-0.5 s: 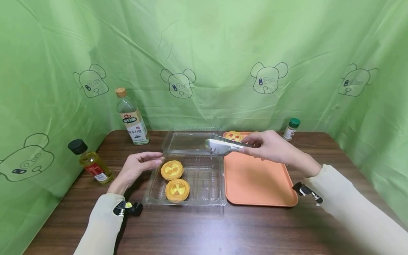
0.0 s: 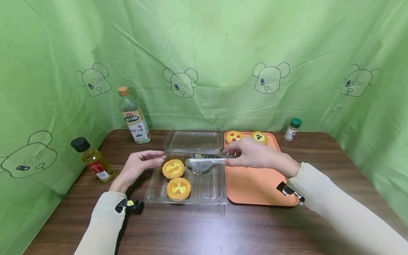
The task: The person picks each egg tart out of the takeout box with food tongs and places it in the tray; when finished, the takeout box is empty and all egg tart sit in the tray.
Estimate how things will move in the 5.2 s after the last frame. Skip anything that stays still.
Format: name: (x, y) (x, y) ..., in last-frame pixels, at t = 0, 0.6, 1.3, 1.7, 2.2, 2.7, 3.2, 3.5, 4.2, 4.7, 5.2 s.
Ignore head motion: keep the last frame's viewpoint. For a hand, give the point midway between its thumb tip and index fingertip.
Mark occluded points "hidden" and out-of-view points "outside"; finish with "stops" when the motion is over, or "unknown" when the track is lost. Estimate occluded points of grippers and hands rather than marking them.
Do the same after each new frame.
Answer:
metal food tongs: (218, 162) (209, 170) (205, 174) (205, 176) (204, 177) (208, 174) (222, 161) (232, 155) (264, 150) (271, 151) (274, 155)
egg tart with yellow fruit: (178, 189) (178, 189) (178, 189) (177, 189) (177, 190) (179, 187) (191, 168) (198, 160) (225, 148) (235, 149) (239, 155)
right hand: (222, 162) (212, 171) (208, 175) (207, 178) (208, 179) (212, 176) (226, 163) (235, 158) (261, 151) (269, 153) (271, 157)

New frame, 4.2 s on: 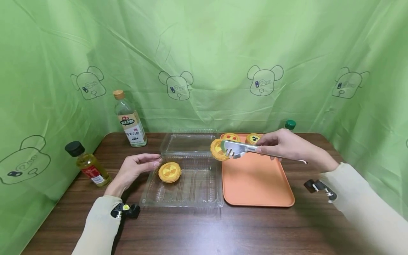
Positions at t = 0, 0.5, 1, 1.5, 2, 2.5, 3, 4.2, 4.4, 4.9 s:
metal food tongs: (260, 150) (267, 152) (270, 156) (271, 156) (272, 150) (254, 151) (225, 155) (199, 167) stops
egg tart with yellow fruit: (221, 149) (231, 150) (236, 156) stops
right hand: (257, 152) (265, 154) (267, 157) (268, 157) (269, 151) (251, 151) (226, 159) (200, 169) (198, 168) (196, 170)

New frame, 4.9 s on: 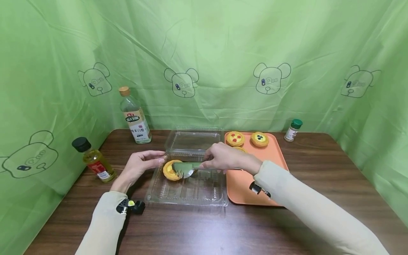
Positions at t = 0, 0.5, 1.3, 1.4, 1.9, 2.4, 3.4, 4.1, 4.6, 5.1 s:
metal food tongs: (203, 166) (205, 167) (209, 163) (210, 162) (222, 158) (237, 155) (274, 156) (297, 161) (302, 165) (302, 166)
egg tart with yellow fruit: (173, 170) (175, 171) (177, 169) (177, 167) (186, 161) (199, 154) (235, 148) (258, 149) (262, 155) (262, 156)
right hand: (201, 169) (203, 168) (207, 165) (208, 164) (220, 160) (235, 157) (272, 157) (294, 159) (299, 163) (297, 164)

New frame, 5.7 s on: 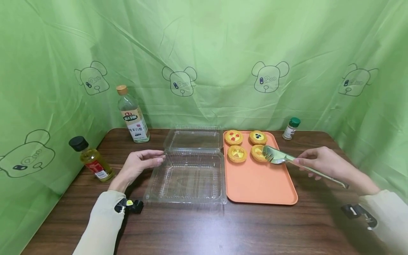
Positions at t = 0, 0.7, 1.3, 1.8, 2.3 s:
metal food tongs: (301, 165) (307, 166) (316, 160) (315, 163) (315, 171)
right hand: (296, 162) (302, 162) (320, 159) (320, 162) (317, 165)

